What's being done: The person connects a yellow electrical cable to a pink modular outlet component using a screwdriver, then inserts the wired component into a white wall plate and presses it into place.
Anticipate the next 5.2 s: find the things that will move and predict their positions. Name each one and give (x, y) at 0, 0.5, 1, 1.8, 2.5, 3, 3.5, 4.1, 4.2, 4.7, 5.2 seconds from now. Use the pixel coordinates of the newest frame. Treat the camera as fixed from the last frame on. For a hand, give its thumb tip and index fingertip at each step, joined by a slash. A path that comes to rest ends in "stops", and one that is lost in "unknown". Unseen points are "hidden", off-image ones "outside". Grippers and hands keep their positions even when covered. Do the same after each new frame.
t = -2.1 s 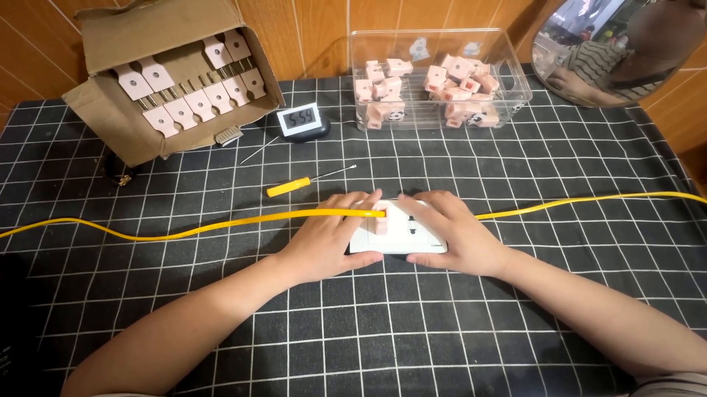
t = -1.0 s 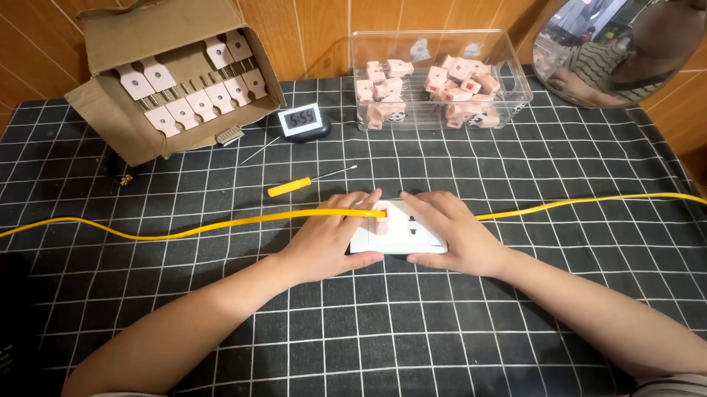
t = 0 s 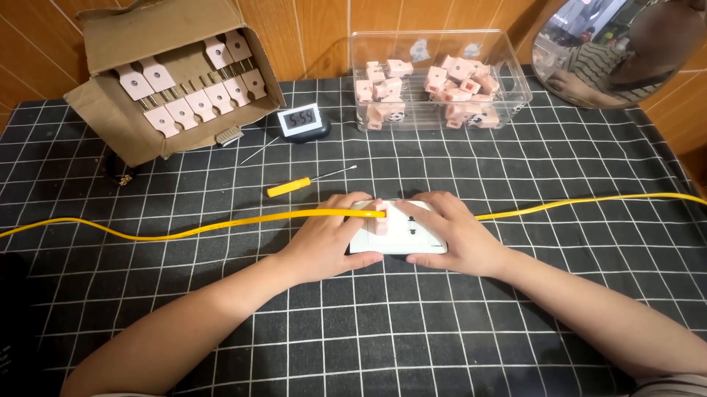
pink plug with yellow cable: (381, 221) (381, 221) (381, 221) (381, 221) (381, 221) (381, 221) (381, 221) (381, 221) (381, 221) (381, 215) (423, 215)
left hand: (378, 256)/(379, 204) (378, 256)/(379, 206) (378, 255)/(380, 203) (377, 255)/(377, 196) (377, 255)/(378, 203) (377, 255)/(381, 196) (376, 255)/(379, 193) (378, 256)/(379, 205) (378, 257)/(379, 207) (382, 221)/(385, 207) (422, 229)/(425, 209)
right hand: (406, 260)/(397, 202) (405, 259)/(397, 202) (406, 260)/(397, 201) (409, 261)/(406, 191) (406, 260)/(399, 198) (407, 262)/(403, 194) (409, 262)/(408, 192) (409, 261)/(407, 190) (407, 260)/(399, 201) (408, 259)/(397, 202) (408, 262)/(411, 191)

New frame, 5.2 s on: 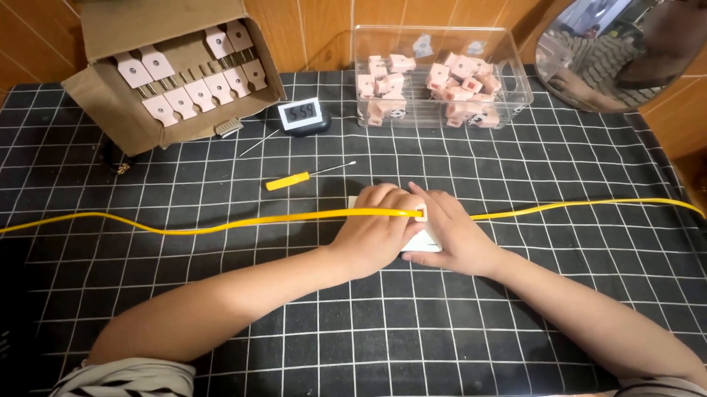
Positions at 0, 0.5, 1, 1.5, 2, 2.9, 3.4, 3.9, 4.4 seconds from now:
left hand: (418, 227)/(421, 208) (380, 245)/(390, 194) (381, 247)/(391, 192) (379, 247)/(390, 188) (380, 247)/(390, 190) (379, 249)/(387, 202) stops

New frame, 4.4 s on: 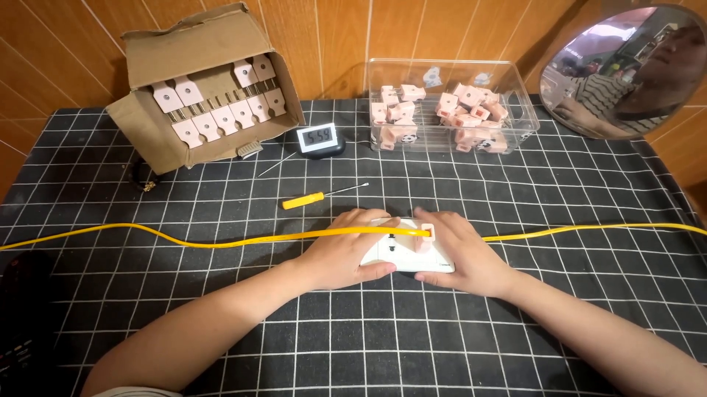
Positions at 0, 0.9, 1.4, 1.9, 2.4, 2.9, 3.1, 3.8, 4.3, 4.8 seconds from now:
left hand: (393, 266)/(400, 220) (391, 267)/(403, 206) (393, 265)/(400, 210) (391, 266)/(398, 210) (390, 267)/(396, 210) (392, 266)/(398, 208) (393, 266)/(398, 222) (392, 267)/(402, 215) (392, 267)/(400, 221) (394, 267)/(399, 221)
right hand: (416, 278)/(414, 213) (418, 278)/(425, 201) (417, 277)/(423, 204) (417, 278)/(423, 203) (416, 278)/(424, 202) (417, 279)/(422, 204) (416, 278)/(413, 218) stops

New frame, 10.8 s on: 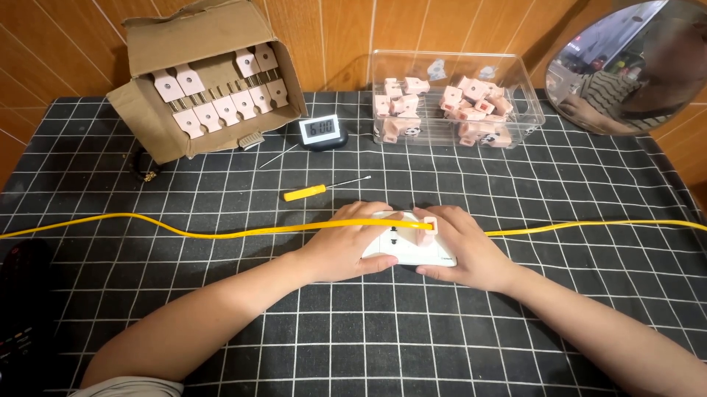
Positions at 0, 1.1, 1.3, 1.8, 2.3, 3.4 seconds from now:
left hand: (396, 259)/(400, 217) (395, 259)/(401, 215) (394, 258)/(406, 204) (395, 258)/(405, 206) (396, 259)/(401, 215) (395, 258)/(403, 212)

